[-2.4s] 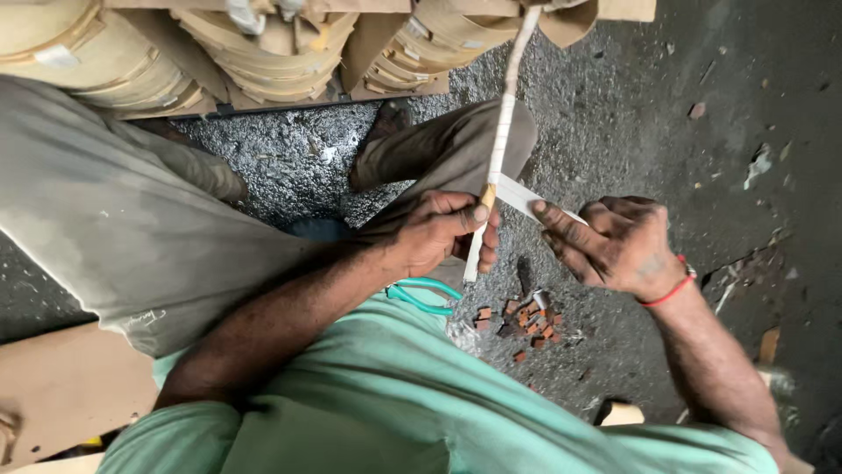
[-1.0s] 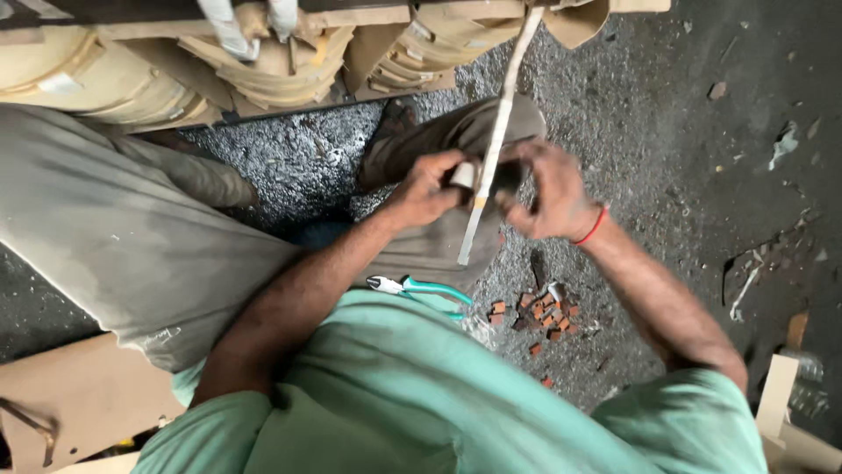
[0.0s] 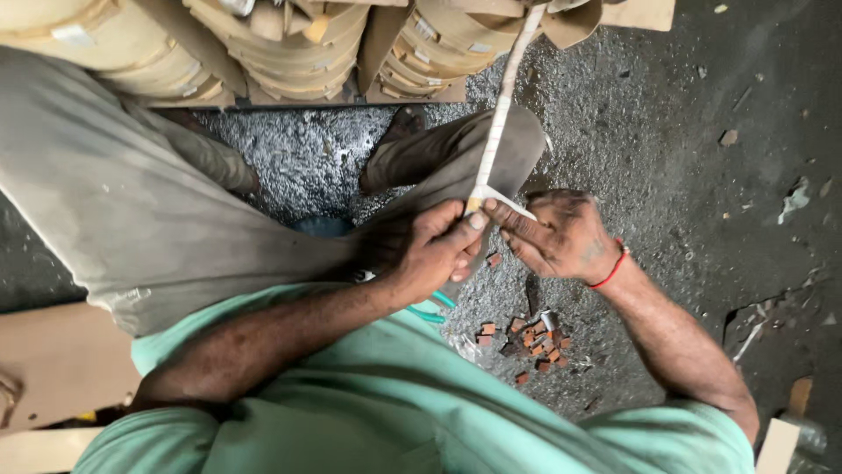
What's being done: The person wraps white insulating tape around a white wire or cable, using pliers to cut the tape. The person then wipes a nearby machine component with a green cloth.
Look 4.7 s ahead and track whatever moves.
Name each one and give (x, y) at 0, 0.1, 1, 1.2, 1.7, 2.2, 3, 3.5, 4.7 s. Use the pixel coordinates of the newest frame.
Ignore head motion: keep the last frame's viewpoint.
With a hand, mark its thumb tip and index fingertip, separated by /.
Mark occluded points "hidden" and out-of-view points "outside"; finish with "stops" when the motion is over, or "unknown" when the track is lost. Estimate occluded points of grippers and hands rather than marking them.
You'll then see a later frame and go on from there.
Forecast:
small white tape roll: (537, 217) (541, 217) (433, 193) (459, 193) (523, 212) (549, 226) (497, 214) (473, 208) hidden
white taped lead wire: (495, 134) (496, 136) (510, 144) (510, 144) (506, 152) (518, 142) (509, 125) (506, 152) (516, 98)
left hand: (481, 222)/(482, 236) (481, 220)/(483, 232) (434, 205)/(435, 177) (457, 204)/(460, 175) (473, 236)/(488, 227) (490, 244)/(503, 256) (453, 221)/(448, 186) (459, 209)/(498, 198) (479, 217)/(452, 153)
right hand: (510, 234)/(492, 203) (516, 235)/(496, 205) (519, 221)/(549, 178) (503, 226)/(523, 187) (502, 232)/(494, 208) (529, 244)/(513, 223) (424, 206)/(442, 164) (483, 230)/(495, 166) (445, 183)/(440, 128)

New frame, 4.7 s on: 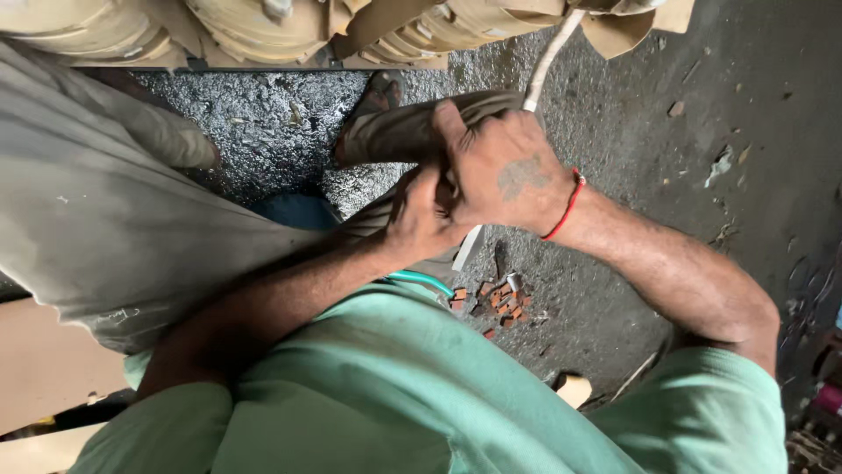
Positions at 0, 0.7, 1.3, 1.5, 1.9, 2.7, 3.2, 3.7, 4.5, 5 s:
small white tape roll: hidden (468, 175) (541, 193) (568, 190) (534, 181) (473, 166) (549, 174) (516, 153) (457, 139) (429, 142)
white taped lead wire: (534, 95) (515, 143) (517, 144) (524, 142) (546, 77) (512, 145) (517, 139) (556, 72) (530, 142) (530, 142)
left hand: (484, 209)/(459, 144) (477, 194)/(487, 171) (497, 206)/(486, 178) (513, 203)/(509, 162) (503, 204)/(472, 134) (478, 175)/(491, 157) (511, 189)/(496, 158) (512, 205)/(492, 97) (456, 149)/(464, 121) (427, 143)/(437, 70)
right hand: (458, 181)/(458, 124) (504, 203)/(516, 150) (542, 217)/(536, 190) (570, 210)/(566, 189) (484, 170)/(492, 128) (480, 195)/(515, 137) (547, 204)/(541, 173) (515, 164)/(514, 121) (514, 169)/(553, 135) (414, 157)/(437, 122)

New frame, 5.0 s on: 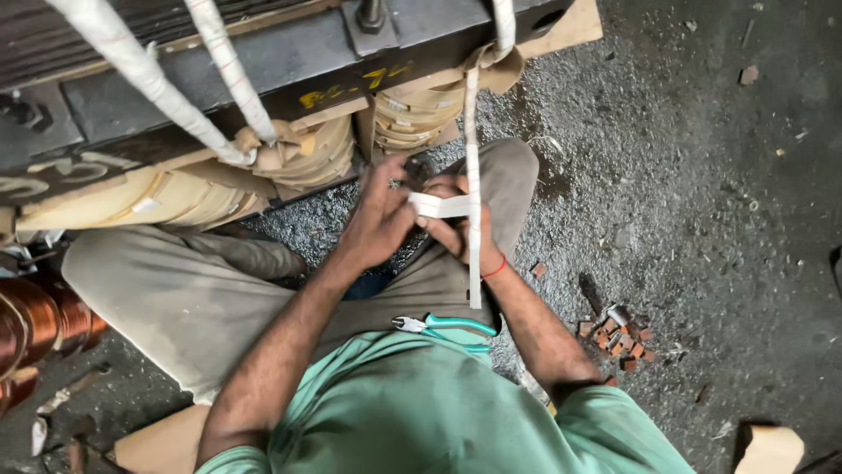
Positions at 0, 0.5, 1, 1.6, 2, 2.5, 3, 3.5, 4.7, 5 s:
small white tape roll: (425, 204) (448, 208) (527, 172) (452, 190) (395, 234) (313, 282) (364, 242) (406, 275) (385, 240) (394, 252)
teal-handled cutting pliers: (443, 330) (443, 330) (443, 330) (443, 330) (443, 330) (443, 330) (432, 344) (516, 334) (477, 290) (490, 281)
left hand: (416, 206)/(407, 151) (451, 200)/(445, 192) (427, 179)/(409, 166) (472, 206)/(458, 141) (412, 243)/(417, 181) (343, 286)/(346, 279) (367, 222)/(380, 216) (435, 219)/(433, 228) (429, 250)/(391, 245) (432, 258)/(409, 245)
right hand: (423, 219)/(432, 186) (445, 213)/(438, 193) (517, 193)/(522, 162) (478, 209)/(480, 143) (473, 214)/(500, 125) (516, 242)/(521, 212) (456, 360)/(454, 333) (506, 357)/(495, 367) (493, 294)/(488, 338) (506, 285)/(495, 329)

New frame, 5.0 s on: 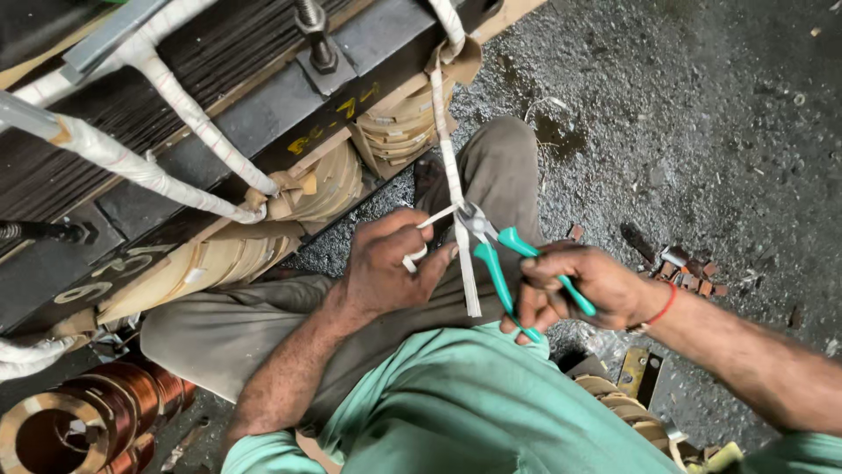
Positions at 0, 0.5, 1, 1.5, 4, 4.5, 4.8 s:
small white tape roll: (413, 258) (404, 232) (410, 245) (410, 260) hidden (353, 293) (377, 284)
teal-handled cutting pliers: (510, 261) (515, 269) (502, 271) (499, 261) (520, 6) stops
white taped lead wire: (454, 187) (456, 182) (462, 188) (455, 183) outside stops
left hand: (450, 253)/(424, 248) (451, 232)/(409, 239) (450, 241)/(413, 245) (451, 257)/(416, 260) (434, 134)/(365, 70) (310, 265)/(340, 258) (285, 284)/(286, 268)
right hand: (530, 259)/(531, 304) (534, 263)/(541, 306) (524, 265)/(538, 304) (515, 252)/(536, 283) (480, 225)/(490, 187) (351, 320)/(343, 297) (374, 298)/(379, 275)

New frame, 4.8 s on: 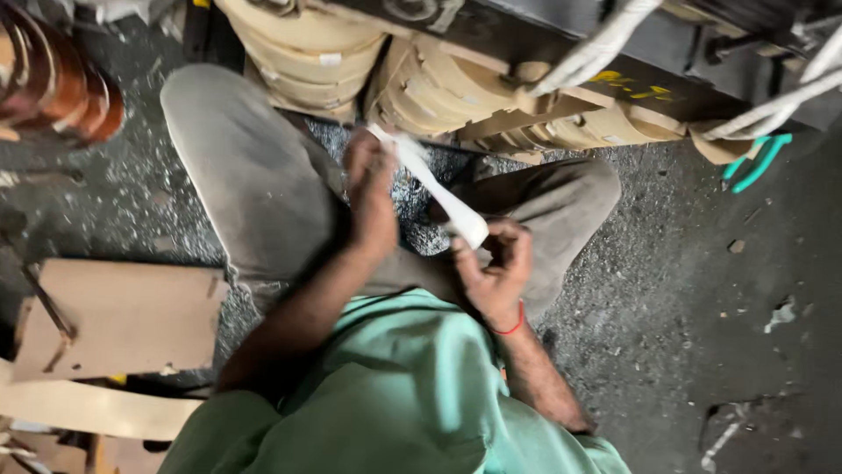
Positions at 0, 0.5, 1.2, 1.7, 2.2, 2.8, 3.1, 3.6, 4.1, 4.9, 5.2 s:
small white tape roll: (470, 228) (471, 217) (455, 236) (436, 234) (439, 243) (434, 197) (445, 188) hidden hidden (718, 440) outside
left hand: (390, 153)/(393, 140) (425, 233)/(430, 236) (450, 225)/(461, 211) (428, 215)/(438, 207) (432, 213)/(445, 209) (445, 194)/(431, 164) (398, 149)/(405, 135) unknown
right hand: (460, 237)/(490, 225) (467, 230)/(496, 201) (452, 246)/(468, 225) (434, 250)/(460, 233) (436, 261)/(460, 241) (432, 205)/(444, 170) (455, 205)/(451, 102) unknown

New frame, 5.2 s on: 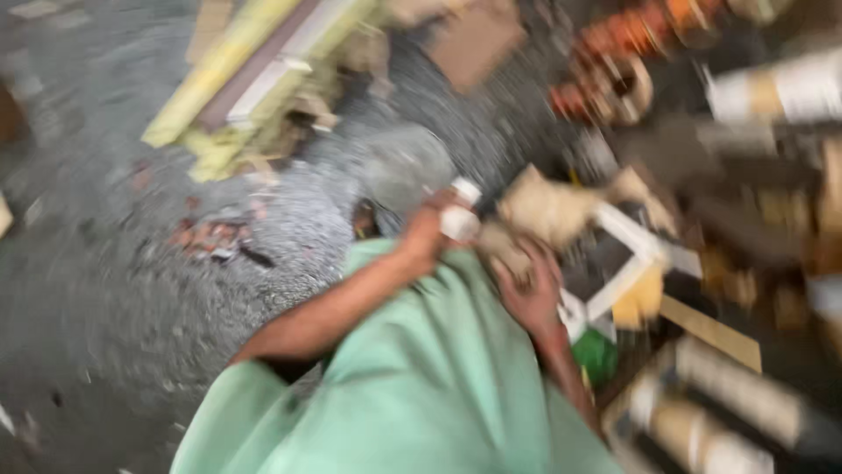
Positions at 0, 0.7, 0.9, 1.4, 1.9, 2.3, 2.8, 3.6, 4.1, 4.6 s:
small white tape roll: (458, 222) (443, 213) (493, 252) (631, 324) (646, 358) (536, 203) hidden hidden hidden hidden
curled tan paper strips: (639, 292) (639, 292) (639, 292) (656, 343) (660, 336) (533, 194) (223, 209) (156, 161) (145, 173) (208, 173)
green plastic bottle container: (595, 355) (595, 355) (595, 355) (595, 355) (595, 355) (573, 376) (637, 411) (322, 56) (309, 25) (328, 30)
left hand: (451, 200)/(462, 203) (449, 179)/(454, 196) (504, 224)/(508, 224) (631, 337)/(651, 323) (659, 353)/(655, 349) (561, 173)/(556, 165) (184, 152)/(179, 128) (134, 183)/(135, 152) (130, 171)/(126, 159) (194, 208)/(195, 199)
right hand: (495, 262)/(518, 237) (633, 366)/(655, 352) (613, 341)/(649, 331) (651, 360)/(658, 358) (681, 389)/(694, 381) (584, 382)/(587, 385) (634, 408)/(646, 412) (326, 39)/(338, 32) (307, 15)/(313, 17) (337, 17)/(334, 18)

